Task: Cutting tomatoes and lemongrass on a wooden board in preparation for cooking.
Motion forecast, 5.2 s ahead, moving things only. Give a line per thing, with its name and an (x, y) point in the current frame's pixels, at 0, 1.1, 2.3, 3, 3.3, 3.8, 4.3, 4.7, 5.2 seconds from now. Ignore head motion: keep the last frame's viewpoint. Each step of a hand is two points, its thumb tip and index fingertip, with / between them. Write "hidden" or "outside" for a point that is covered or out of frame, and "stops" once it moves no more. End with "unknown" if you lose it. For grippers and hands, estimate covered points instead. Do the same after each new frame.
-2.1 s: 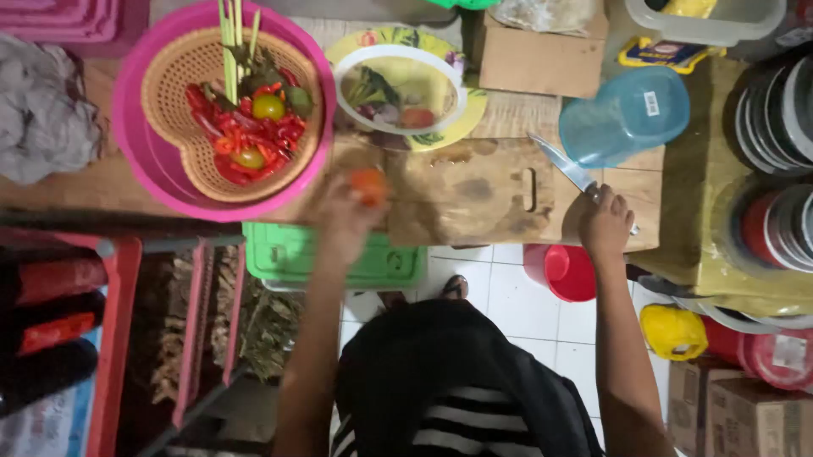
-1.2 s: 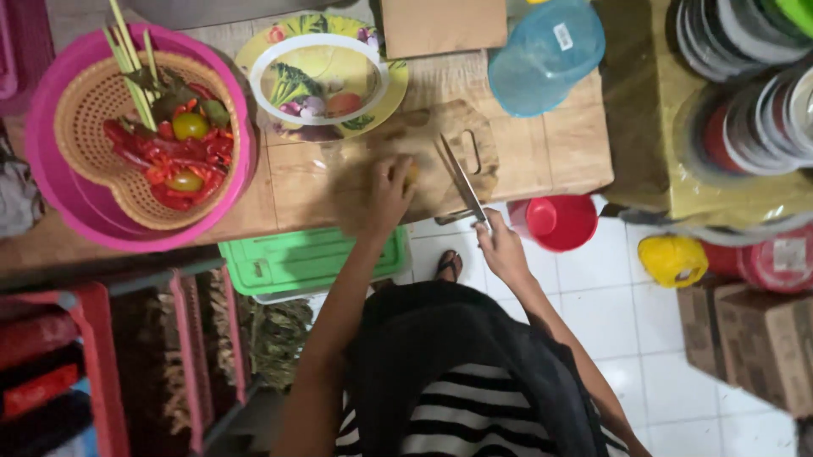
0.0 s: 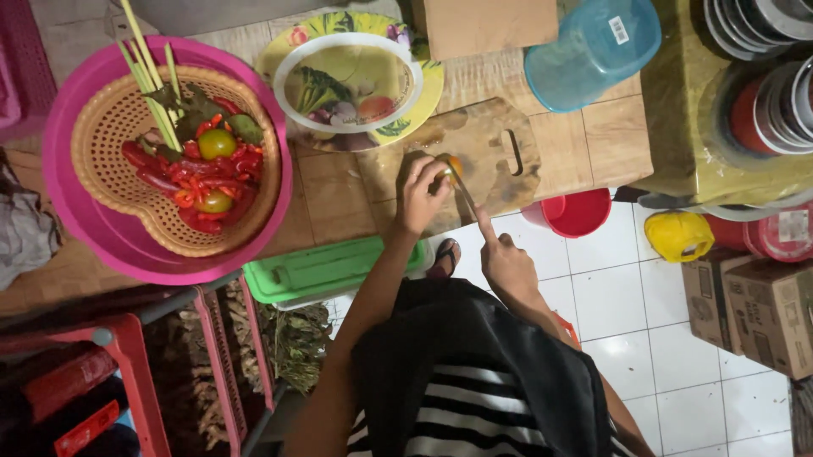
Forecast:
kitchen knife: (467, 203) (495, 202) (461, 192) (515, 188) (566, 178) (501, 209) (465, 215) (461, 216) (468, 220)
red-orange tomato: (448, 169) (440, 168) (453, 203) (474, 200) (449, 189) (438, 181) (440, 174) (441, 172) (440, 181)
left hand: (447, 176)/(447, 166) (438, 175)/(423, 158) (462, 206)/(461, 189) (472, 204)/(470, 179) (449, 189)/(445, 170) (443, 187)/(434, 173) (445, 188)/(433, 164) (448, 186)/(434, 166) (447, 199)/(437, 171)
right hand: (490, 250)/(479, 209) (498, 232)/(504, 204) (467, 215)/(477, 189) (533, 173)/(503, 192) (572, 169)/(572, 161) (508, 232)/(503, 196) (482, 241)/(467, 212) (482, 235)/(463, 201) (490, 248)/(475, 222)

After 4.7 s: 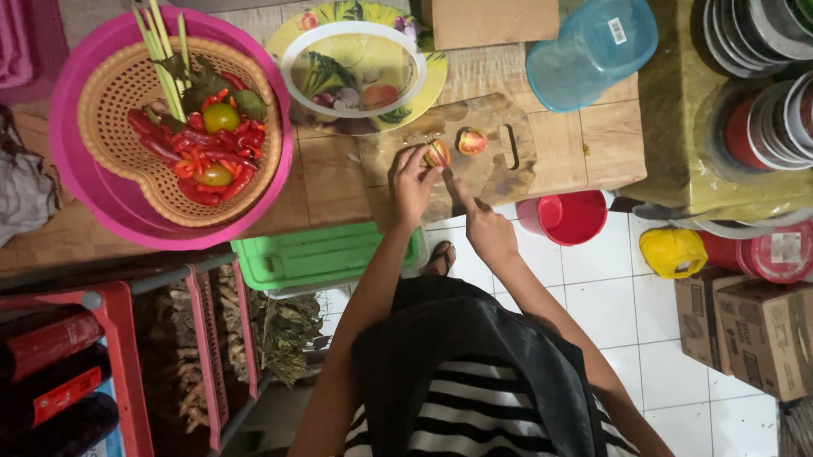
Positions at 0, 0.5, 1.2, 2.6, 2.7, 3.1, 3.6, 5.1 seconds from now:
kitchen knife: (455, 196) (461, 199) (453, 205) (448, 200) (450, 206) (452, 220) (460, 192) (520, 196)
red-orange tomato: (437, 155) (436, 162) (445, 166) (444, 163) (442, 163) (456, 160) (462, 162) (463, 150)
left hand: (443, 170)/(430, 149) (442, 180)/(433, 151) (440, 183)/(438, 183) (430, 184)/(432, 181) (428, 182)/(430, 180) (453, 154)/(453, 128) (438, 169)/(439, 165) (469, 168)/(453, 137)
right hand: (474, 215)/(457, 181) (481, 227)/(468, 203) (476, 241)/(461, 206) (468, 230)/(451, 200) (477, 246)/(458, 212) (474, 253)/(459, 225) (478, 223)/(467, 193) (519, 218)/(522, 200)

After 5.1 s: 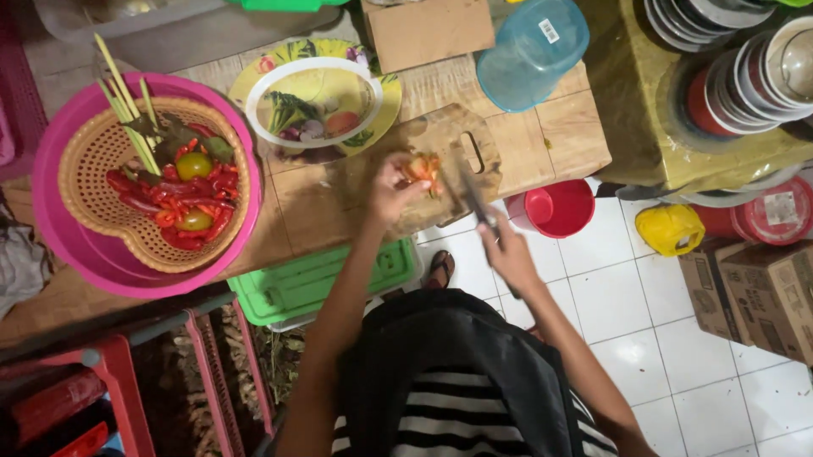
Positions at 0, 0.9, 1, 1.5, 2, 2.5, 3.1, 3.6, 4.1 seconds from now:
kitchen knife: (478, 206) (495, 196) (496, 195) (498, 193) (514, 181) (498, 178) (486, 188) (486, 153) (519, 144)
red-orange tomato: (422, 170) (495, 188) (498, 189) (493, 189) (497, 193) (495, 194) (446, 196) (391, 180) (397, 165)
left hand: (430, 186)/(410, 159) (492, 213)/(488, 196) (492, 216)/(490, 196) (480, 206)/(485, 180) (503, 211)/(506, 181) (500, 205)/(499, 192) (426, 186)/(444, 176) (408, 189)/(386, 167) (402, 193)/(389, 142)
right hand: (479, 227)/(482, 209) (497, 218)/(508, 182) (497, 215)/(508, 182) (504, 216)/(512, 186) (517, 208)/(523, 182) (503, 205)/(510, 183) (483, 193)/(469, 185) (493, 183)/(518, 135) (519, 156)/(531, 131)

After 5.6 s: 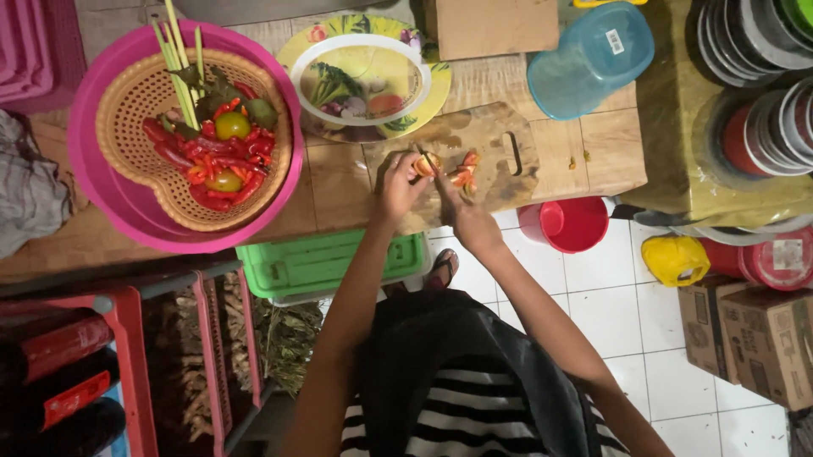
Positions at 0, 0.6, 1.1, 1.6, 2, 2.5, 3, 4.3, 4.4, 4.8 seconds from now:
kitchen knife: (440, 188) (468, 205) (474, 186) (469, 188) (471, 194) (462, 195) (460, 197) (519, 180) (517, 187) (474, 188)
red-orange tomato: (427, 165) (454, 161) (470, 159) (476, 163) (462, 163) (466, 161) (469, 163) (474, 164) (476, 166) (483, 158)
left hand: (432, 180)/(422, 160) (447, 154)/(460, 138) (453, 162)/(455, 154) (453, 162)/(450, 164) (425, 172)/(422, 164) (444, 173)/(447, 166) (440, 176)/(437, 174) (456, 167)/(458, 160) (458, 170)/(459, 162) (222, 160)/(238, 152)
right hand: (454, 211)/(435, 173) (482, 232)/(476, 211) (492, 218)/(482, 179) (480, 204)/(463, 147) (491, 229)/(480, 192) (481, 221)/(467, 185) (479, 226)/(464, 193) (526, 222)/(531, 187) (523, 231)/(532, 191) (487, 215)/(498, 179)

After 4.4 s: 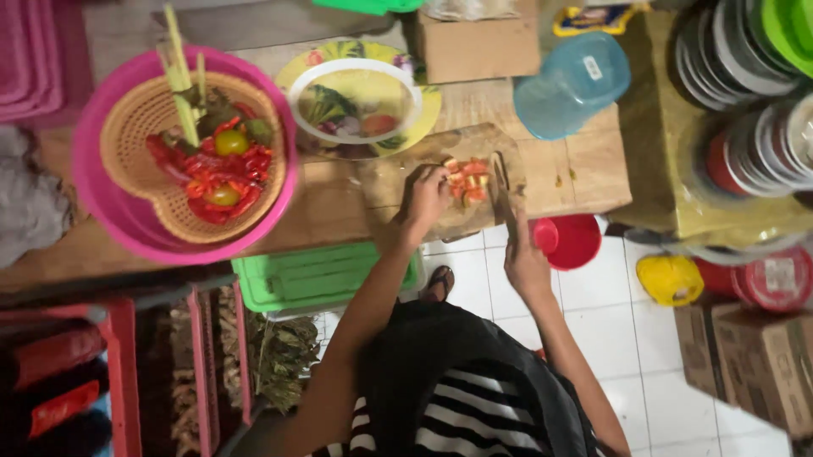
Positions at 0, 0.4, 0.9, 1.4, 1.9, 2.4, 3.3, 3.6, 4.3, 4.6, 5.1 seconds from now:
kitchen knife: (504, 201) (464, 201) (446, 230) (463, 234) (463, 221) (510, 196) (459, 191) (462, 209) (443, 182) (446, 184) (454, 204)
yellow-green tomato: (230, 142) (230, 142) (230, 136) (231, 131) (343, 168) (458, 191) (441, 184) (442, 179) (442, 179) (446, 182) (428, 182)
left hand: (448, 184)/(450, 177) (219, 173)/(234, 165) (244, 120)/(225, 125) (216, 121)/(206, 117) (314, 144)/(357, 141) (442, 171)/(463, 180) (447, 196)/(439, 179) (450, 192)/(444, 180) (446, 195)/(441, 182) (447, 193)/(441, 179) (430, 187)/(414, 167)
right hand: (511, 243)/(519, 204) (476, 228)/(487, 193) (465, 264)/(474, 229) (479, 272)/(486, 237) (473, 257)/(482, 224) (500, 231)/(522, 198) (471, 226)/(469, 200) (475, 241)/(475, 223) (464, 214)/(464, 206) (465, 221)/(466, 215) (455, 221)/(462, 232)

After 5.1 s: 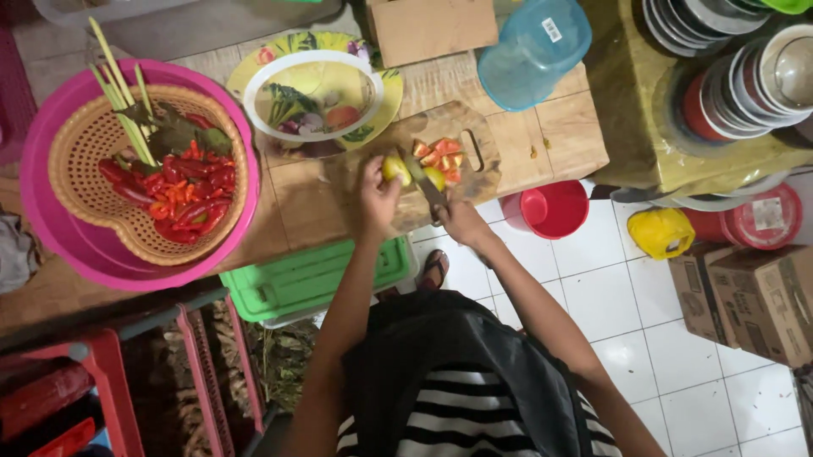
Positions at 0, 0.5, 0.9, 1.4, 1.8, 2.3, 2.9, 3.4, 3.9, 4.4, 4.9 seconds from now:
kitchen knife: (429, 190) (431, 181) (440, 169) (428, 182) (452, 187) (468, 184) (481, 193) (483, 184) (538, 134) (560, 131) (596, 109)
yellow-green tomato: (399, 171) (388, 174) (407, 179) (416, 186) (442, 186) (460, 191) (462, 196) (473, 201) (382, 176) (381, 168) (380, 168)
left hand: (403, 176)/(384, 158) (370, 180)/(392, 169) (387, 177)/(398, 164) (437, 207)/(415, 165) (460, 212)/(447, 166) (472, 217)/(464, 171) (479, 206)/(483, 183) (479, 202)/(485, 178) (393, 196)/(376, 160) (399, 182)/(365, 152) (398, 182)/(364, 157)
right hand: (432, 207)/(441, 218) (429, 194)/(429, 182) (441, 201)/(444, 173) (443, 208)/(441, 174) (472, 218)/(470, 180) (479, 211)/(488, 181) (491, 218)/(499, 188) (496, 213)/(500, 196) (522, 147)/(555, 130) (539, 137)/(543, 156) (575, 127)/(580, 118)

